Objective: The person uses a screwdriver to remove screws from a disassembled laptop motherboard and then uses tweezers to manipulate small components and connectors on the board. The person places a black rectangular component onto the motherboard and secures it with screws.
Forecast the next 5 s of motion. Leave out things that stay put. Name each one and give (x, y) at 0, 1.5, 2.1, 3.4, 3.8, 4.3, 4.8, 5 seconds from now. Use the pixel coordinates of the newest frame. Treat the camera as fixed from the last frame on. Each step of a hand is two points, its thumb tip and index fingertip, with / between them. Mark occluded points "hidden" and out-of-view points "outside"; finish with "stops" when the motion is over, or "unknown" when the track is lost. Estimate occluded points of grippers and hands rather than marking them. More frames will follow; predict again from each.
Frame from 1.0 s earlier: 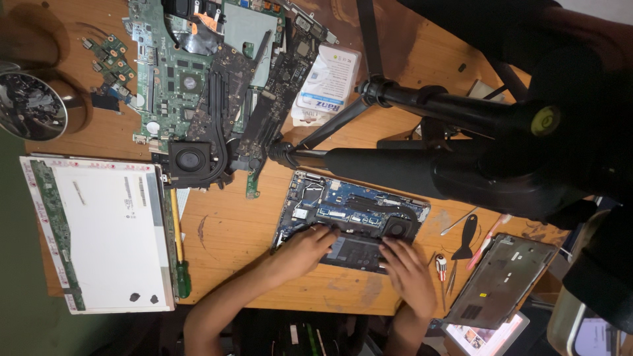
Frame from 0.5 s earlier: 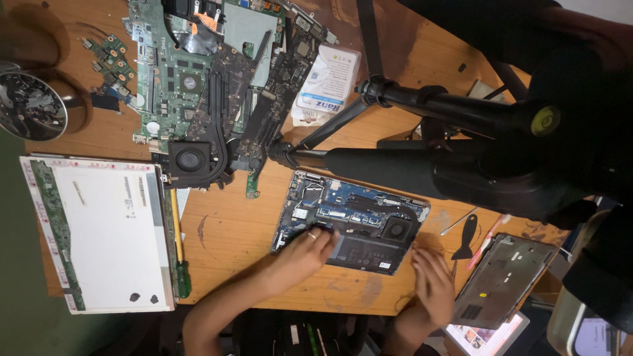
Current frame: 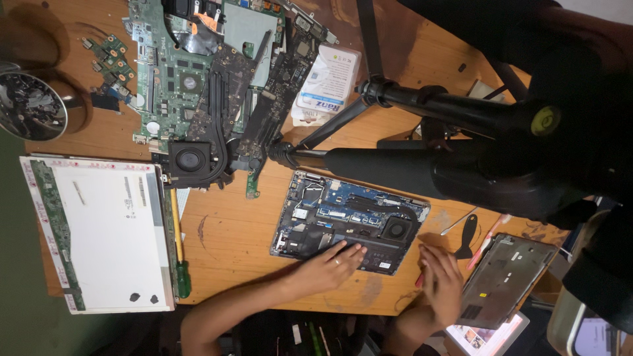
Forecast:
precision screwdriver with copper and white handle: (440, 274) (440, 274) (442, 274) (478, 325) (463, 306) (459, 322) (473, 317) (469, 312)
left hand: (340, 269)/(359, 260) (302, 223)/(291, 228) (364, 281)/(379, 275) (410, 282)/(411, 281) (394, 262)/(397, 261) (394, 264)/(396, 264) (393, 273)/(397, 271) (396, 274)/(400, 267)
right hand: (427, 263)/(423, 248) (455, 292)/(462, 293) (438, 289)/(447, 287) (468, 324)/(462, 318) (441, 297)/(438, 286) (428, 300)/(434, 293) (442, 303)/(436, 293) (444, 300)/(431, 291)

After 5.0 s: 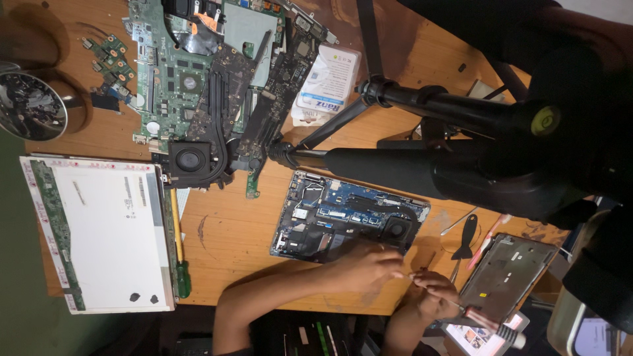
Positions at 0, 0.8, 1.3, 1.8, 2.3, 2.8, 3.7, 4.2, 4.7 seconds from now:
precision screwdriver with copper and white handle: (469, 312) (455, 292) (452, 297) (454, 306) (453, 308) (454, 300) (449, 307) (451, 307) (453, 299)
left hand: (396, 275)/(399, 267) (389, 256)/(393, 249) (389, 258)/(397, 253) (424, 274)/(421, 273) (422, 270)/(424, 272) (419, 266)/(424, 270) (421, 269)/(421, 268) (411, 263)/(415, 261) (380, 268)/(394, 250)
right hand: (444, 300)/(431, 291) (434, 281)/(426, 267) (420, 273)/(417, 261) (415, 271)/(415, 265) (420, 280)/(418, 273) (422, 285)/(419, 278) (425, 290)/(420, 285) (425, 289)/(419, 286) (393, 257)/(398, 246)

